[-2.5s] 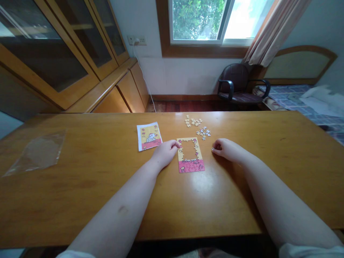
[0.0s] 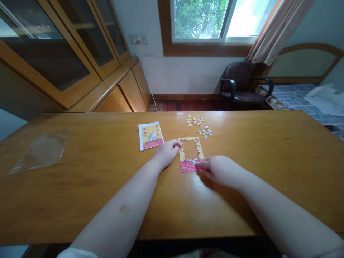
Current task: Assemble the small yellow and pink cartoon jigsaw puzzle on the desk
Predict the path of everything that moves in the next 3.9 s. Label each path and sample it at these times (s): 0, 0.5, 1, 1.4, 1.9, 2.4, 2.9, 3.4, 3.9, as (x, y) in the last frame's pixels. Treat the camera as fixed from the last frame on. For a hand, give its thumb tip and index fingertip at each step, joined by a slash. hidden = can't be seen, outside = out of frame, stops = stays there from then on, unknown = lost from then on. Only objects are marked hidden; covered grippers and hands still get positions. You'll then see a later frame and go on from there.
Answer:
right hand: (201, 170)/(202, 172) (199, 173)/(197, 170) (198, 175)/(194, 168) (197, 175)/(194, 167) (197, 173)/(194, 166) (196, 172)/(193, 163) stops

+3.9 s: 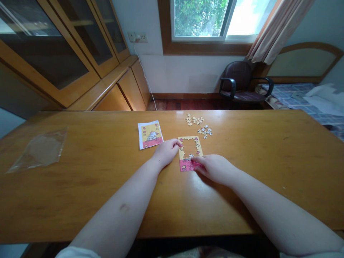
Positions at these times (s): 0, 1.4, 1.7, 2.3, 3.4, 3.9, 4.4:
yellow and white puzzle piece: (205, 136) (205, 136) (205, 138) (206, 143) hidden (208, 152) (207, 155)
right hand: (196, 167)/(193, 161) (203, 149)/(204, 140) (202, 149)/(203, 139) (209, 145)/(208, 144) (212, 153)/(209, 152) (211, 153)/(210, 154) (211, 156)/(211, 156)

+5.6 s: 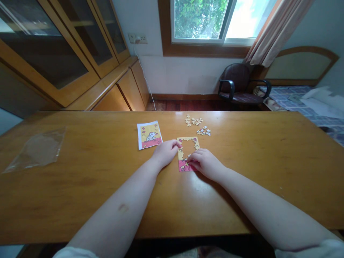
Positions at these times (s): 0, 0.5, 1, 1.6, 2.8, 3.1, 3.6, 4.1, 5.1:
right hand: (190, 163)/(188, 163) (193, 177)/(191, 169) (186, 180)/(189, 164) (183, 175)/(187, 159) (182, 173)/(186, 157) (182, 173)/(186, 158) (183, 171)/(188, 158) (203, 145)/(206, 141) (204, 142)/(201, 139)

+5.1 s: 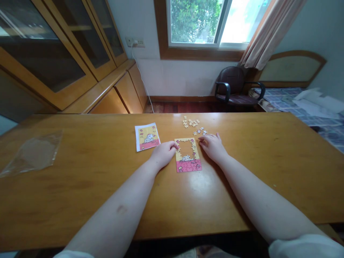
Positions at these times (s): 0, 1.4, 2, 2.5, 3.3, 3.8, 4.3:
white patterned puzzle piece: (200, 139) (201, 153) (195, 159) (191, 159) stops
right hand: (201, 143)/(198, 140) (205, 154)/(202, 150) (198, 160)/(195, 158) (195, 160)/(192, 160) (192, 183)/(194, 162) (190, 178)/(193, 159) (189, 177)/(193, 158)

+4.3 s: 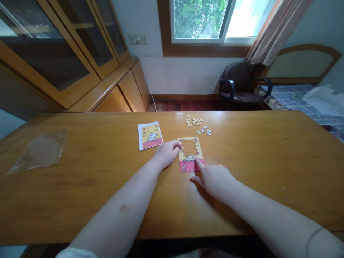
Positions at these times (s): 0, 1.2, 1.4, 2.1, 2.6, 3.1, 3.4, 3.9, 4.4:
white puzzle piece: (210, 133) (210, 133) (210, 133) (210, 133) (210, 133) (209, 134) (208, 135) (207, 140) (206, 140)
right hand: (192, 177)/(197, 158) (193, 175)/(199, 157) (192, 174)/(199, 157) (192, 170)/(197, 162) (211, 141)/(213, 134) (204, 142)/(205, 134) (209, 140)/(209, 134) (211, 140)/(208, 140) (209, 141)/(209, 141)

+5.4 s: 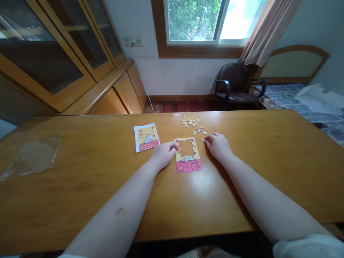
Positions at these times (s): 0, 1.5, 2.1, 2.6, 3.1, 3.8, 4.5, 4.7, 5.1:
white puzzle piece with dark lines: (199, 130) (202, 134) (203, 138) (204, 142) (204, 142) (204, 147) (195, 156) (189, 156) (187, 156)
right hand: (205, 140)/(205, 141) (200, 138)/(200, 134) (205, 138)/(203, 136) (205, 137)/(204, 131) (208, 139)/(209, 141) (206, 149)/(207, 149) (198, 156)/(197, 156) (193, 159)/(191, 160) (190, 157)/(188, 158)

